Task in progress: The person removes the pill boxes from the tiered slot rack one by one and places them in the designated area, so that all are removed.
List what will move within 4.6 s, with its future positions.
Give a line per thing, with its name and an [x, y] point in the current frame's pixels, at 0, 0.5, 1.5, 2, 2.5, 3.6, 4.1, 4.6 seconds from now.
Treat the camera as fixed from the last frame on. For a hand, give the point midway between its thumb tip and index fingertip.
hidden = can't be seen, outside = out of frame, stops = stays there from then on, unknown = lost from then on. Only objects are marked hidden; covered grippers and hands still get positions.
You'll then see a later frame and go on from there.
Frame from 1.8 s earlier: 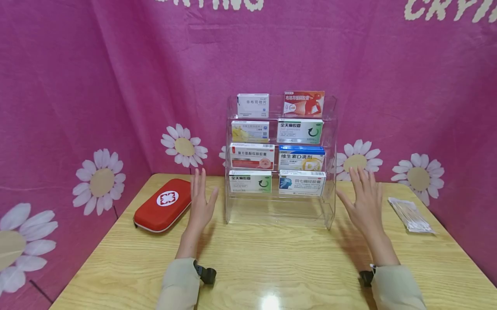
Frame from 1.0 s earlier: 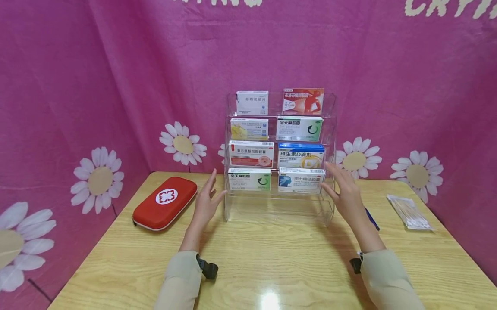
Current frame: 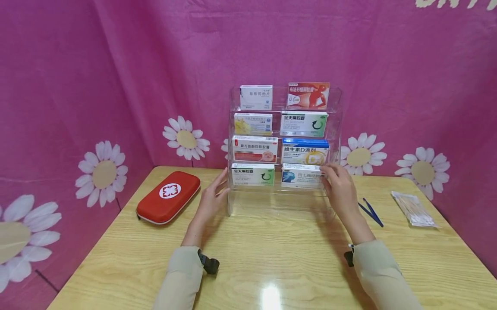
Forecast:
white pill box with blue head graphic: [304, 176] [304, 176] [302, 172] [302, 167] [282, 186] [247, 221] [242, 227] [239, 227]
right hand: [322, 172] [321, 172] [321, 166] [321, 166] [302, 183] [264, 212] [260, 216] [261, 217]

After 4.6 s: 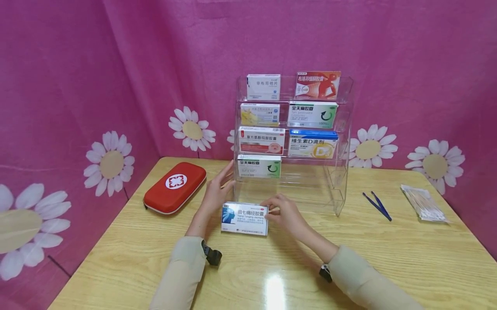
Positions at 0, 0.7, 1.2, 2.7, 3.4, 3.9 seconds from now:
right hand: [267, 210] [262, 212] [262, 213] [278, 166] stops

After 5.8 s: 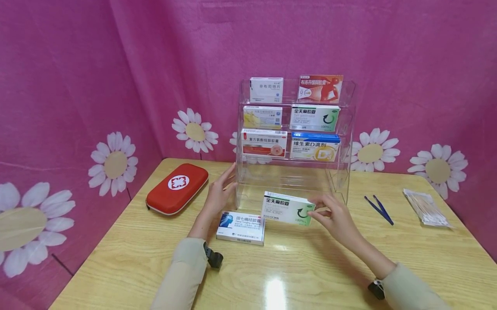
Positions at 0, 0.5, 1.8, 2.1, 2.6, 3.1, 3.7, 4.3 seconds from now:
green and white pill box: [287, 209] [292, 225] [292, 231] stops
right hand: [309, 206] [311, 216] [308, 222] [308, 224] [309, 218] [316, 187] [330, 149] [329, 143]

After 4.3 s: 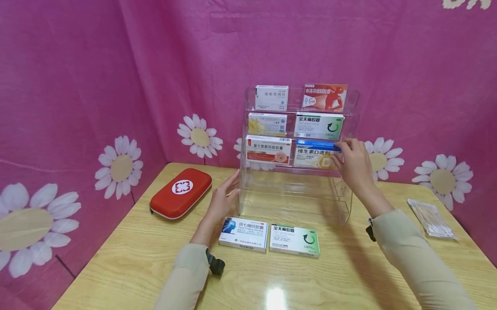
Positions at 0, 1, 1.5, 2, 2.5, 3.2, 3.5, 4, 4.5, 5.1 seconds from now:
blue, white and yellow vitamin D box: [318, 154] [317, 149] [319, 141] [324, 140] [294, 178] [260, 240] [256, 250] [249, 257] [244, 259] [239, 264]
right hand: [333, 150] [333, 147] [335, 143] [344, 147] [315, 182] [281, 230] [276, 238] [270, 245] [263, 247] [261, 251]

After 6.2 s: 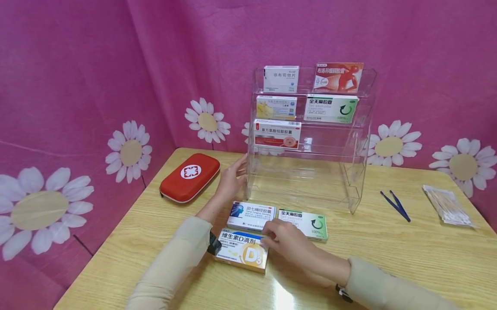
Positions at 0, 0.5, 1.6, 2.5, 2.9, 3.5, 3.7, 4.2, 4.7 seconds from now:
red and white pill box: [277, 134] [277, 134] [277, 135] [293, 127] [303, 145] [307, 198] [309, 213] [306, 243] [304, 254]
right hand: [265, 234] [284, 181] [295, 133] [315, 128] [327, 149] [334, 199] [335, 213] [332, 235] [327, 241]

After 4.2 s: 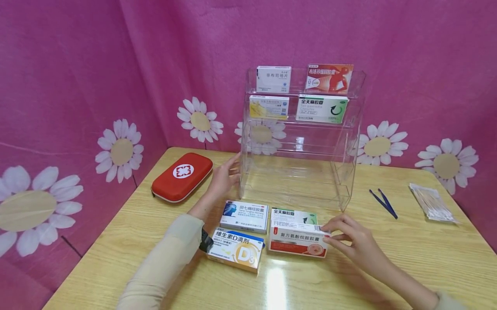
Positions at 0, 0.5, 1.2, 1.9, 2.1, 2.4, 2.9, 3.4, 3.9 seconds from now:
red and white pill box: [298, 240] [296, 251] [295, 258] stops
right hand: [323, 232] [318, 238] [314, 245] [321, 220] [323, 193] [330, 150] [339, 106] stops

